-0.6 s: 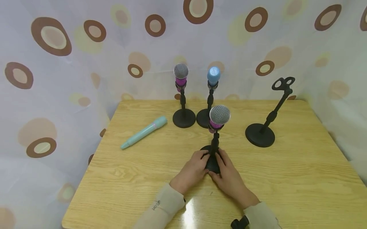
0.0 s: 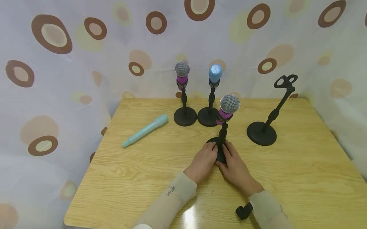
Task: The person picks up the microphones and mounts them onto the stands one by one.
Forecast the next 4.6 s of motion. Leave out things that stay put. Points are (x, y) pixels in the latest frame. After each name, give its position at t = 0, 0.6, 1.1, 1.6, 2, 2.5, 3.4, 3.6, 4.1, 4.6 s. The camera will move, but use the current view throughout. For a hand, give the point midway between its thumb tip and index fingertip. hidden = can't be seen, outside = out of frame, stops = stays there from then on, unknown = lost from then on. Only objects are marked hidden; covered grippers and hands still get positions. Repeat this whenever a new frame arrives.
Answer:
purple microphone on black stand: (224, 127) (231, 119) (236, 112) (238, 106) (240, 101) (243, 96) (245, 90) stops
left hand: (219, 150) (224, 144) (228, 138) (231, 132) (233, 127) (235, 122) (238, 119) (243, 122) (258, 134) (256, 135)
right hand: (223, 151) (228, 145) (232, 139) (235, 133) (236, 129) (239, 124) (243, 120) (246, 125) (269, 130) (264, 132)

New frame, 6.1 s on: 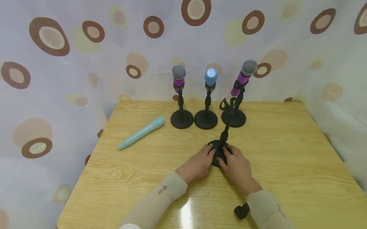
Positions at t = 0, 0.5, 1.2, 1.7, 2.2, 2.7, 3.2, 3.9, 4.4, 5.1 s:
black microphone stand: (224, 135) (213, 139) (205, 142) stops
mint green microphone: (142, 132) (142, 132) (142, 132) (142, 132) (143, 133) (152, 135) (172, 122) (198, 96) (207, 91) (209, 92)
left hand: (216, 155) (207, 156) (201, 158) (178, 140) (153, 129) (160, 134) (178, 122) (199, 99) (206, 92) (217, 101)
right hand: (224, 152) (214, 156) (208, 159) stops

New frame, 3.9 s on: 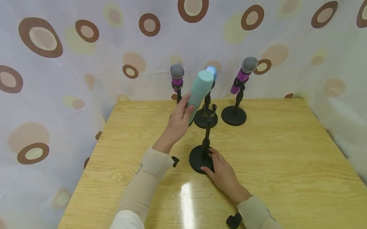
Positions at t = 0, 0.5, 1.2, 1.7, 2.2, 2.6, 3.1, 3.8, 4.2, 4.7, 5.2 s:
mint green microphone: (197, 96) (206, 90) (209, 91) (208, 94) (209, 95) (210, 97) (210, 101) stops
left hand: (199, 99) (205, 91) (217, 100) (218, 100) (214, 105) (214, 105) (215, 108) (205, 113) (208, 133) (215, 139) (214, 142)

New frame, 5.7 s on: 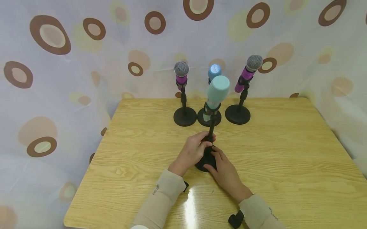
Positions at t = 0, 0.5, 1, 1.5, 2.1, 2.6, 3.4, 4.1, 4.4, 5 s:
mint green microphone: (214, 99) (214, 99) (214, 101) (213, 106) (214, 110) (212, 112) (209, 115) stops

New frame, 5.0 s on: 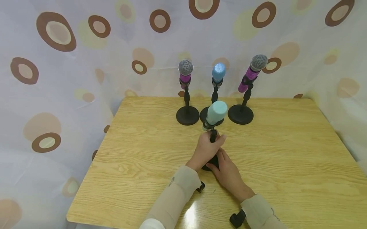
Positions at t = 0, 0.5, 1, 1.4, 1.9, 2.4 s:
left hand: (224, 139) (223, 139) (223, 140) (223, 142) (216, 148) (206, 152)

